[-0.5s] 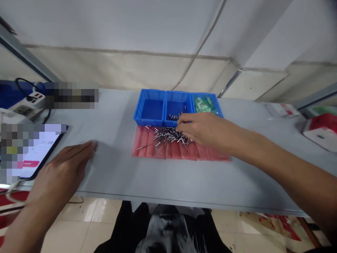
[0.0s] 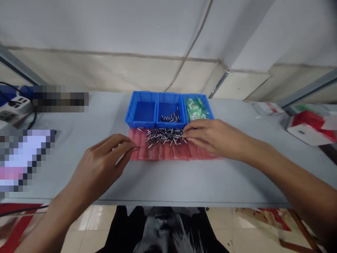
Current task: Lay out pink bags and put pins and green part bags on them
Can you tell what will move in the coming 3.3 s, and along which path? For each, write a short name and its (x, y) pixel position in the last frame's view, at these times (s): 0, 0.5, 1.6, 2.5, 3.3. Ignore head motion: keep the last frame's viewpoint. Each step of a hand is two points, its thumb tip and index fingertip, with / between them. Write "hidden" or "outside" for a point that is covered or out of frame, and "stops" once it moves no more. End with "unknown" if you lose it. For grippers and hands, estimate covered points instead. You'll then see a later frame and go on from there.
handful of metal pins: (171, 117) (171, 117) (168, 115) (187, 107) hidden
left hand: (128, 151)/(134, 149) (129, 149)/(134, 149) (156, 122)/(161, 125) stops
right hand: (189, 138)/(184, 141) (178, 142)/(174, 143) (175, 120)/(168, 121) (181, 115)/(175, 116) (193, 123)/(183, 127)

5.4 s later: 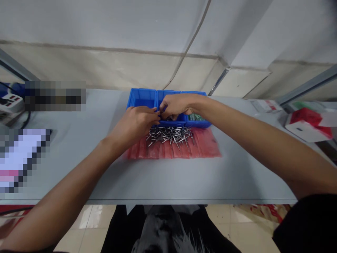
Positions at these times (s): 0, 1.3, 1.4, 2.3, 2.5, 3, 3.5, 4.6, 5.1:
green bag of parts: hidden hidden hidden hidden hidden (196, 108) (200, 100) (164, 130) (171, 138)
green bag of parts: hidden hidden hidden hidden hidden (197, 104) (205, 92) (192, 102) (192, 132)
right hand: (163, 118)/(162, 121) (178, 114)/(173, 121) (174, 119)/(170, 128) (175, 117)/(170, 126) (194, 104)/(182, 102) (197, 112)/(188, 103) (205, 97)/(206, 96) (186, 103)/(184, 102) (194, 119)/(193, 117)

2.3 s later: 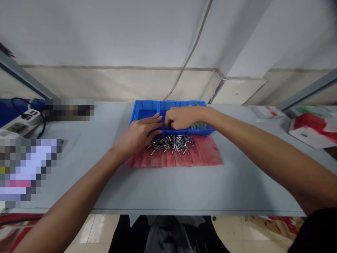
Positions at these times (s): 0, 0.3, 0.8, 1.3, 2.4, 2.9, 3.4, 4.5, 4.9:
green bag of parts: hidden hidden (196, 118) (199, 110) (165, 140) (173, 147) (175, 147) (175, 152) (176, 154)
green bag of parts: hidden hidden (196, 113) (203, 102) (189, 114) (191, 141) (187, 130) (177, 133) (179, 135)
left hand: (161, 132)/(166, 124) (162, 132)/(165, 124) (162, 133)/(167, 126) (160, 132)/(165, 128) (162, 132)/(164, 126) (172, 143)/(174, 137) (171, 141)/(173, 136) (173, 141)/(169, 135) (173, 139)/(170, 137)
right hand: (176, 126)/(171, 134) (193, 114)/(182, 112) (197, 121)/(188, 113) (203, 107)/(204, 106) (184, 115)/(182, 114) (193, 129)/(192, 127) (196, 131)/(194, 116) (183, 141)/(185, 135) (193, 137)/(188, 134)

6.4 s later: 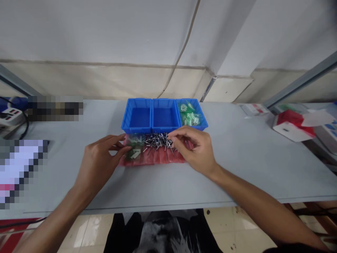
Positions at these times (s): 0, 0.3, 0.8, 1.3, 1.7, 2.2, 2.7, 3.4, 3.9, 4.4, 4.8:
green bag of parts: hidden hidden hidden (186, 109) (186, 108) (189, 99) (194, 98) (191, 102) (169, 136) (160, 134) (164, 145)
green bag of parts: hidden hidden hidden (185, 106) (186, 104) (188, 96) (193, 92) (191, 96) (171, 121) (181, 120) (178, 126)
left hand: (131, 146)/(128, 135) (132, 159)/(140, 148) (135, 161)/(141, 152) (133, 158)/(138, 143) (133, 159)/(136, 152) (132, 162)/(137, 154) (130, 163)/(135, 155) (132, 162)/(137, 153) (167, 137)/(163, 121) (158, 138)/(161, 121) (163, 142)/(166, 132)
right hand: (173, 138)/(169, 139) (173, 139)/(168, 139) (190, 110)/(187, 102) (185, 109)/(184, 106) (191, 104)/(190, 104) (195, 99)/(192, 98) (203, 98)/(197, 93) (200, 105)/(196, 99) (180, 129)/(180, 123) (186, 128)/(186, 107) (183, 132)/(183, 113)

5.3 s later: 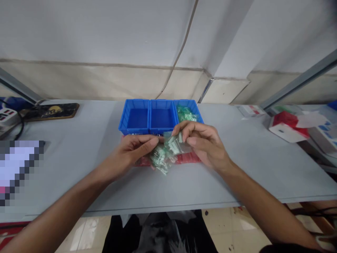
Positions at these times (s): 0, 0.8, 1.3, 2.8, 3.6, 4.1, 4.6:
green bag of parts: (161, 159) (161, 166) (147, 156) stops
green bag of parts: (175, 143) (172, 151) (158, 138) (148, 141) stops
green bag of parts: hidden hidden hidden hidden (186, 113) (187, 113) (196, 112)
left hand: (160, 142)/(166, 141) (165, 154)/(167, 158) (148, 147)/(146, 139) (141, 164)/(149, 155) (140, 164)/(150, 155) (142, 166)/(150, 157) (144, 163)/(153, 150)
right hand: (185, 140)/(184, 142) (176, 154)/(166, 132) (161, 149)/(162, 135) (185, 114)/(179, 110) (186, 124)/(179, 111) (187, 122)/(181, 110) (189, 109)/(192, 108)

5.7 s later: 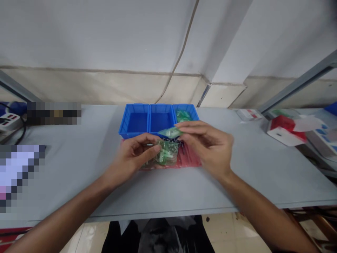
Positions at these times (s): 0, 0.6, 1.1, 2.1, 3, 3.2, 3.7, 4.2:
green bag of parts: (166, 153) (161, 153) (163, 149) (165, 157) (161, 156) (161, 156) (164, 160) (164, 160)
green bag of parts: (171, 132) (161, 135) (163, 131) (164, 142) (160, 144) (160, 145) (164, 145) (164, 145)
left hand: (161, 147)/(161, 143) (159, 143)/(153, 148) (158, 140)/(155, 146) (157, 176)/(166, 165) (157, 182)/(165, 171) (158, 182)/(165, 171) (160, 172)/(164, 160) (156, 155)/(161, 146)
right hand: (181, 136)/(180, 132) (174, 140)/(178, 124) (170, 140)/(177, 132) (170, 145)/(171, 146) (168, 146)/(165, 146) (169, 146)/(163, 145) (189, 119)/(184, 115) (185, 123)/(180, 117)

